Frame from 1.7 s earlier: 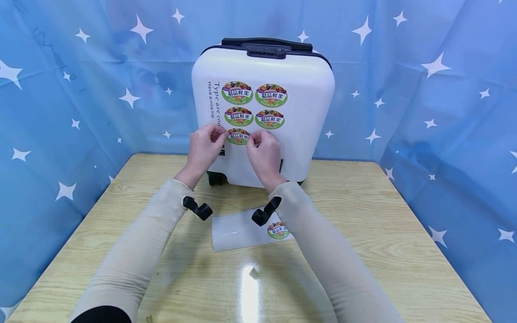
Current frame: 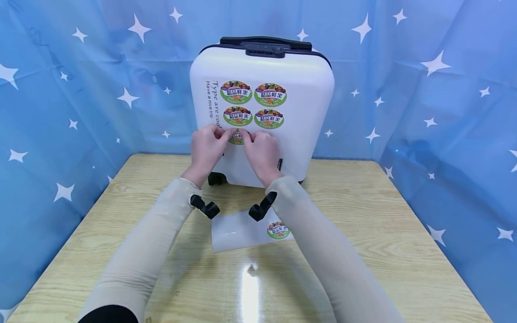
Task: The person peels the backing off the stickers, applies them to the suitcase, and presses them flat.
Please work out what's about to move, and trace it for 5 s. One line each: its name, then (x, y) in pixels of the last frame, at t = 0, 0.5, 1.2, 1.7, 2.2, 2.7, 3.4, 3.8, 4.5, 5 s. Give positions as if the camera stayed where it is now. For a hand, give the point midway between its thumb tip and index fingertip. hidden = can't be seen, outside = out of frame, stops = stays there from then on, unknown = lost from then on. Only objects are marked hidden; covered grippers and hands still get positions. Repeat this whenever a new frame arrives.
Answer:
left hand: (237, 134) (235, 136) (235, 145) (235, 148) (234, 143) (233, 148) (233, 154) (236, 160) (244, 174) (249, 185)
right hand: (251, 141) (251, 143) (251, 150) (248, 151) (246, 146) (246, 153) (249, 159) (251, 165) (257, 176) (267, 187)

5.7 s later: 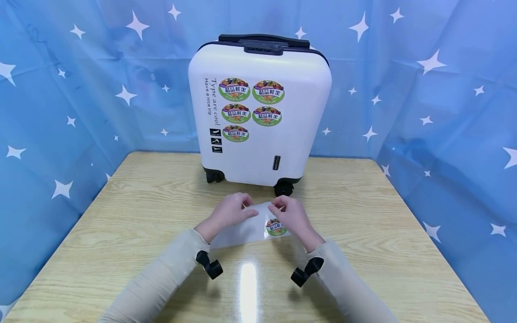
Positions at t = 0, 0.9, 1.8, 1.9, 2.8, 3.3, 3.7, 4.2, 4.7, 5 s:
oval fruit sticker: (276, 227) (275, 227) (274, 222) (273, 220) (271, 216) (271, 216) (272, 211) (273, 217) (276, 217) (279, 216)
left hand: (262, 209) (265, 231) (266, 226) (267, 224) (272, 218) (272, 220) (270, 221) (267, 221) (262, 224) (261, 227)
right hand: (277, 206) (280, 228) (279, 223) (279, 222) (275, 216) (275, 217) (278, 217) (284, 216) (290, 215) (292, 214)

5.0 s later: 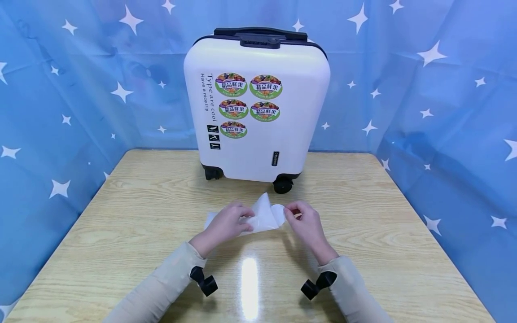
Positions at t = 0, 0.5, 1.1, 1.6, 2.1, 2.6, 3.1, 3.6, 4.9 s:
oval fruit sticker: (278, 213) (280, 213) (282, 209) (277, 210) (274, 206) (271, 203) (267, 201) (267, 200) (264, 214)
left hand: (261, 223) (257, 227) (256, 234) (263, 221) (265, 209) (268, 200) (267, 196) (265, 199) (265, 209)
right hand: (292, 211) (295, 209) (297, 206) (293, 207) (291, 205) (286, 203) (278, 212) (274, 215) (280, 211)

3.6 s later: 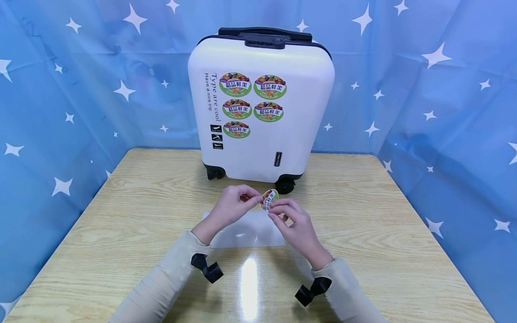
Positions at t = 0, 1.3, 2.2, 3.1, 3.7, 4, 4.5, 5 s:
oval fruit sticker: (270, 200) (266, 214) (270, 202) (270, 192) (269, 183) (270, 175) (270, 165) (268, 157)
left hand: (268, 200) (267, 209) (265, 202) (264, 192) (263, 184) (264, 175) (264, 166) (263, 158)
right hand: (276, 216) (283, 211) (289, 206) (290, 194) (289, 184) (290, 176) (290, 167) (289, 159)

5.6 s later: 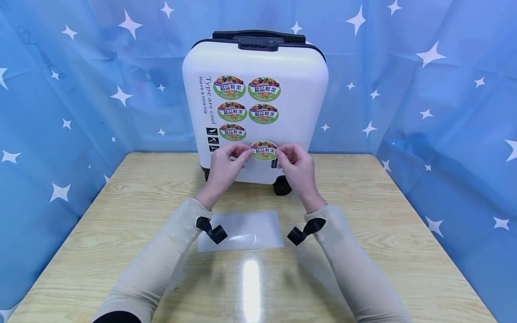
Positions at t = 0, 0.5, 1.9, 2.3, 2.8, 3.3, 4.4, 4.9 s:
oval fruit sticker: (263, 150) (263, 143) (261, 134) stops
left hand: (258, 150) (258, 143) (256, 135) (256, 134) (253, 135) (249, 138) (259, 137) (259, 143)
right hand: (284, 151) (282, 144) (278, 136) (279, 135) (280, 135) (281, 141) (271, 143) (269, 148)

